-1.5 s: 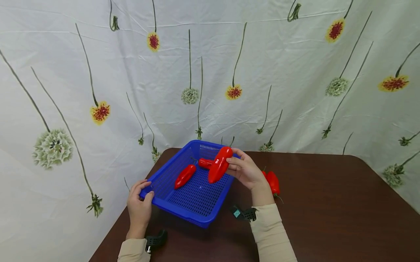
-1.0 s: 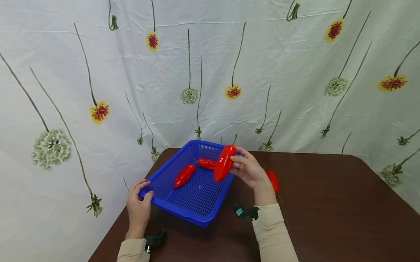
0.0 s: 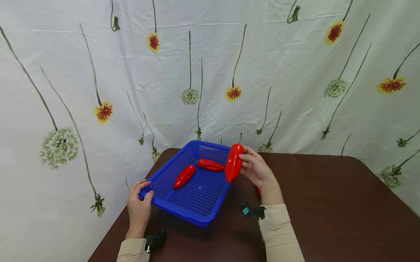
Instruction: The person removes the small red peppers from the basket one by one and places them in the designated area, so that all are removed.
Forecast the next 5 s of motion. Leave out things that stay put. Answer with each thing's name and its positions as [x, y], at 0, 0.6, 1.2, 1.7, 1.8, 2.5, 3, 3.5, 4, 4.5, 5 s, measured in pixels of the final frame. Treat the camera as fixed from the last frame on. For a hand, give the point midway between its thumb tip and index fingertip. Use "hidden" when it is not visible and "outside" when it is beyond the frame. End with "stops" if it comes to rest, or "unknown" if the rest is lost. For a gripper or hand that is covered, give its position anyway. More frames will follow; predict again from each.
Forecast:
red pepper: [234, 162] [240, 162] [246, 162] [252, 162] [252, 163] [258, 164] [262, 165] [266, 166] [270, 167] [273, 169] [278, 171]
right hand: [230, 151] [236, 149] [242, 150] [247, 151] [248, 152] [254, 152] [257, 152] [262, 153] [265, 154] [267, 155] [272, 157]

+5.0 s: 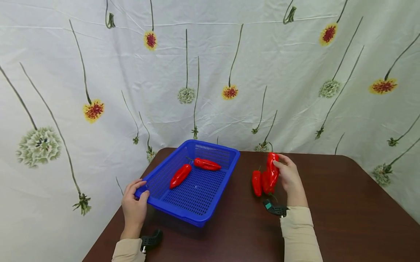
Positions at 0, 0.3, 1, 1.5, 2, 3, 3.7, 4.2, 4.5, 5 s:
red pepper: [272, 170] [274, 171] [278, 176] [280, 180] stops
right hand: [266, 157] [268, 157] [271, 162] [273, 168] [274, 172] [272, 175] stops

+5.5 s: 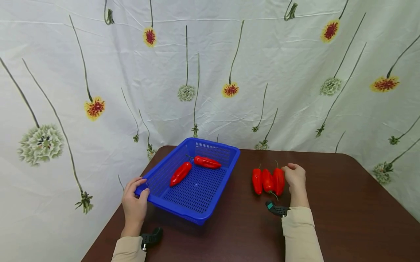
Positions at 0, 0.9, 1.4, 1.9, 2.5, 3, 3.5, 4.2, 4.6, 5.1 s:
right hand: [277, 166] [251, 156] [239, 155] [212, 152] [188, 153] [185, 152] [183, 157] [182, 161] [182, 164] [176, 170]

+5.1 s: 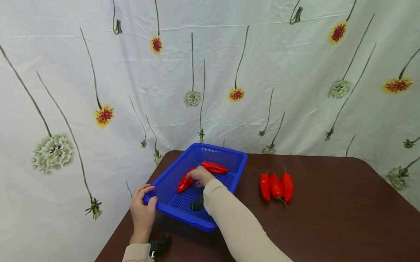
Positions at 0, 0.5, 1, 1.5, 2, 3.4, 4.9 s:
red pepper: [186, 181] [186, 181] [185, 178] [185, 178] [183, 178] [181, 178] [177, 167]
right hand: [182, 174] [180, 175] [181, 174] [179, 174] [179, 174] [173, 175] [169, 164]

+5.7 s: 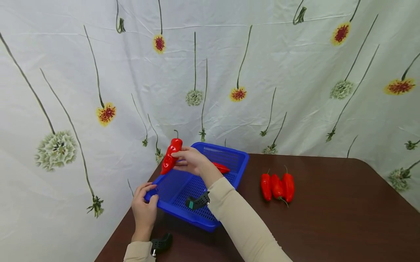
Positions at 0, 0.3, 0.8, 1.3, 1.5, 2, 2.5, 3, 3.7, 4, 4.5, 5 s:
red pepper: [171, 156] [170, 153] [173, 150] [180, 152] [184, 154] [191, 157] [205, 159] [216, 161] [229, 158] [237, 156] [250, 152] [268, 149]
right hand: [165, 152] [164, 149] [167, 146] [174, 147] [178, 149] [186, 152] [200, 154] [210, 157] [223, 154] [231, 152] [245, 149] [263, 146]

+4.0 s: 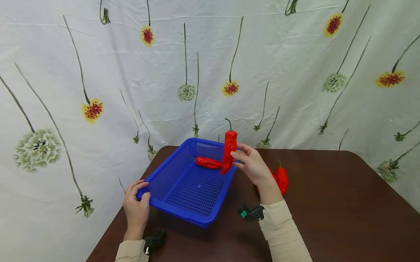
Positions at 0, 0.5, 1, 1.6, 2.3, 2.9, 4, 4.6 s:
red pepper: [229, 151] [242, 147] [261, 145] [276, 147] [286, 156] [291, 163] [294, 171] [293, 178]
right hand: [223, 148] [237, 145] [256, 141] [271, 145] [280, 152] [285, 158] [287, 167] [286, 174]

